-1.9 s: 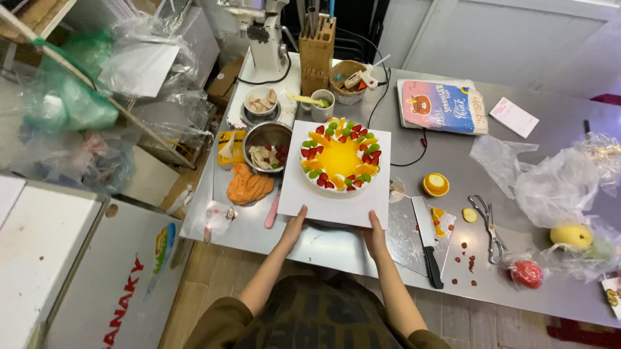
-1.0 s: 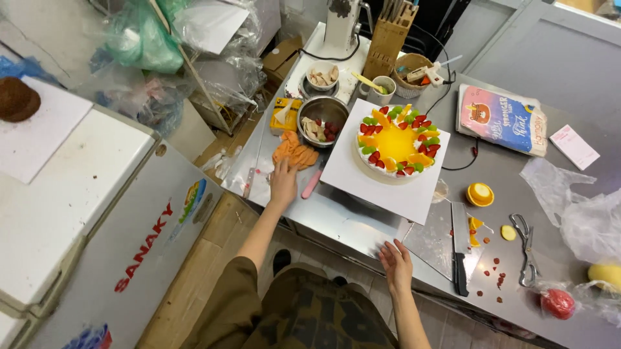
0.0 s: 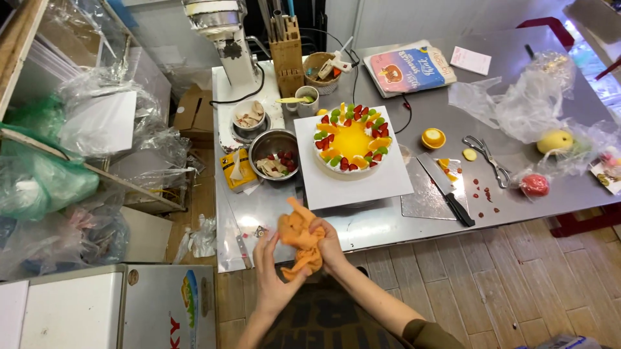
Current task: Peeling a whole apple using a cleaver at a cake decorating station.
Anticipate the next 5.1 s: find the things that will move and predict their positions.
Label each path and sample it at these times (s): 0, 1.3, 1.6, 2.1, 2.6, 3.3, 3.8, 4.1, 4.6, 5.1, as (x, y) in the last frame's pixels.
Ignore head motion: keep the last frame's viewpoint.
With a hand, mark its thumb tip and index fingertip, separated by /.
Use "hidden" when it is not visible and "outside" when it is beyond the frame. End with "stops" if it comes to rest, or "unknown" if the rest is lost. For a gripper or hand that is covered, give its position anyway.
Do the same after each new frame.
orange cloth: (301, 240) (285, 201) (266, 204) stops
black-handled cleaver: (444, 188) (444, 188) (444, 188) (444, 188) (472, 179) (592, 186) (561, 187) (555, 185) stops
left hand: (307, 268)/(276, 234) (298, 207)/(280, 199) (388, 244)/(371, 237) (463, 228)/(444, 219) (458, 206)/(437, 198) (450, 193)/(443, 188) (427, 189)/(423, 182) (441, 174)/(443, 167) (446, 173)/(449, 171) (452, 175)/(444, 165)
right hand: (307, 243)/(311, 230) (386, 272)/(386, 253) (450, 274)/(447, 257) (558, 255)/(548, 238) (591, 263)/(576, 250) (546, 208)/(536, 210) (527, 214)/(518, 217) (520, 214)/(512, 216) (518, 213)/(510, 215) (517, 217)/(510, 220)

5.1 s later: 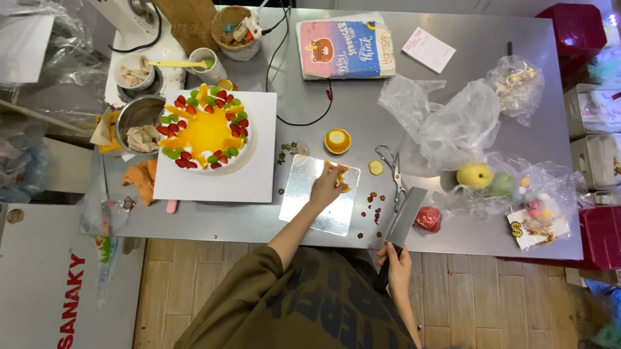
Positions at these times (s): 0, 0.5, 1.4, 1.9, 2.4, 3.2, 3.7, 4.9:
black-handled cleaver: (402, 229) (390, 232) (384, 225) (373, 223) (406, 226) hidden hidden (285, 271)
left hand: (345, 185)/(342, 171) (323, 170)/(322, 164) (357, 198)/(356, 195) (304, 151)/(292, 131) (321, 146)/(315, 131) (392, 102)/(382, 87) (398, 123)/(388, 116) (293, 185)/(311, 175)
right hand: (390, 244)/(386, 244) (381, 243)/(378, 243) (379, 241)/(375, 240) (374, 240)/(369, 244) (386, 245)/(380, 250) unknown

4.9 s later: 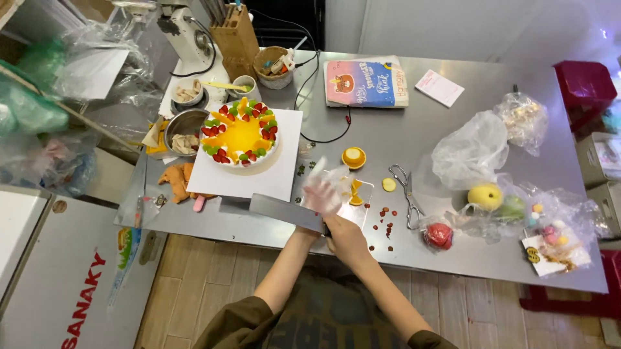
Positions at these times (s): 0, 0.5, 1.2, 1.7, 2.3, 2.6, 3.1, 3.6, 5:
black-handled cleaver: (291, 214) (261, 251) (438, 231) (461, 230) (563, 261) (588, 271) (550, 227) (417, 211) (344, 196)
large yellow apple: (485, 197) (485, 197) (485, 197) (485, 197) (489, 193) (474, 197) (438, 174) (411, 182) (349, 184)
left hand: (307, 189)/(324, 184) (310, 170)/(324, 171) (396, 256)/(400, 233) (419, 226)/(427, 210) (496, 198)/(501, 185) (476, 197)/(489, 189) (443, 159)/(446, 165) (417, 179)/(414, 159) (340, 208)/(336, 157)
right hand: (327, 235)/(324, 223) (302, 267)/(298, 252) (432, 255)/(428, 252) (458, 253)/(454, 251) (572, 284)/(535, 254) (596, 297)/(555, 258) (561, 253)/(521, 245) (445, 231)/(449, 182) (358, 222)/(384, 182)

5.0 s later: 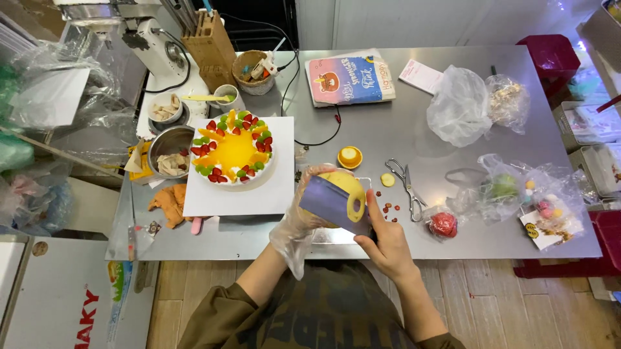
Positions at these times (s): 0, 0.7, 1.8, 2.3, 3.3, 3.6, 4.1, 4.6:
black-handled cleaver: (338, 207) (397, 171) (332, 196) (336, 189) (330, 214) (328, 223) (335, 223) (324, 203)
large yellow apple: (342, 194) (355, 192) (338, 176) (336, 169) (337, 179) (340, 182) (342, 195) (344, 174)
left hand: (337, 225)/(326, 170) (342, 187)/(359, 171) (330, 172)/(336, 169) (322, 168)/(321, 154) (329, 174)/(338, 160) (328, 195)/(347, 164) (331, 209)/(354, 182) (340, 181)/(342, 162)
right hand: (356, 234)/(377, 188) (403, 201)/(385, 189) (355, 216)/(359, 178) (353, 214)/(364, 175) (364, 229)/(360, 187) (367, 231)/(361, 188) (372, 234)/(361, 198) (357, 218)/(363, 178)

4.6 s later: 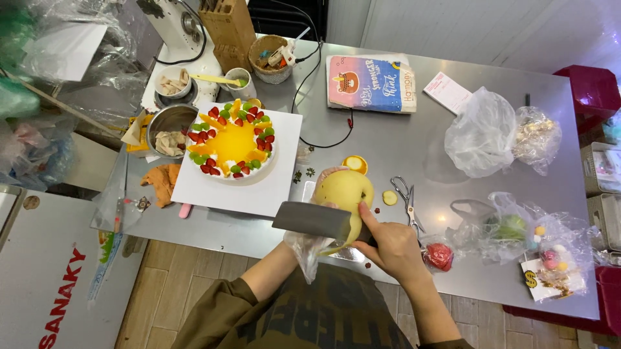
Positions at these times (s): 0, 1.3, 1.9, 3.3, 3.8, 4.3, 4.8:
black-handled cleaver: (318, 222) (351, 197) (326, 207) (356, 200) (330, 212) (332, 246) (340, 235)
large yellow apple: (345, 194) (331, 200) (339, 186) (349, 183) (345, 184) (352, 180) (350, 174)
left hand: (339, 202)/(345, 180) (337, 230)/(317, 186) (331, 180)/(337, 163) (324, 177)/(342, 160) (314, 177)/(342, 161) (285, 170)/(348, 157) (328, 184)/(349, 147)
right hand: (351, 244)/(363, 204) (370, 233)/(361, 197) (346, 238)/(358, 203) (365, 229)/(374, 195) (346, 236)/(367, 198) (351, 256)/(369, 214) (355, 251)/(383, 213)

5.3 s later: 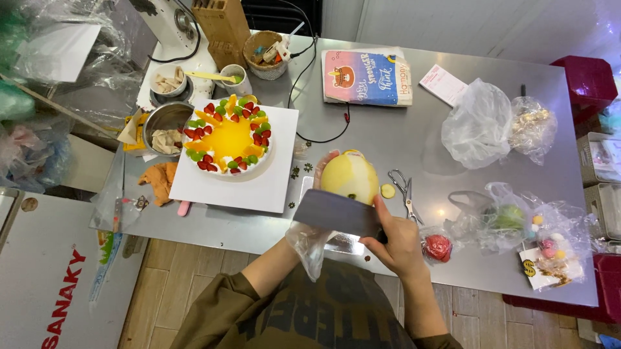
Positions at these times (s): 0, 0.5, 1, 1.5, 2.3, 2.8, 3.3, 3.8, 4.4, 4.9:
black-handled cleaver: (339, 214) (329, 221) (322, 240) (330, 231) (352, 210) (368, 204) (381, 205) (331, 214) (337, 216) (353, 218)
large yellow apple: (349, 179) (345, 187) (337, 201) (334, 200) (332, 224) (337, 223) (346, 198) (345, 194) (347, 199) (335, 228)
left hand: (336, 188)/(337, 155) (340, 201)/(337, 160) (330, 226)/(338, 181) (320, 250)/(333, 196) (315, 254)/(340, 201) (316, 245)/(351, 193) (327, 203)/(348, 186) (343, 224)/(339, 171) (330, 250)/(345, 188) (324, 259)/(346, 203)
right hand: (358, 237)/(379, 195) (355, 244)/(377, 201) (355, 259)/(369, 208) (352, 256)/(360, 211) (366, 246)/(361, 204) (385, 236)/(363, 206) (394, 231)/(381, 205) (354, 247)/(369, 208) (362, 253)/(370, 208) (376, 253)/(368, 212)

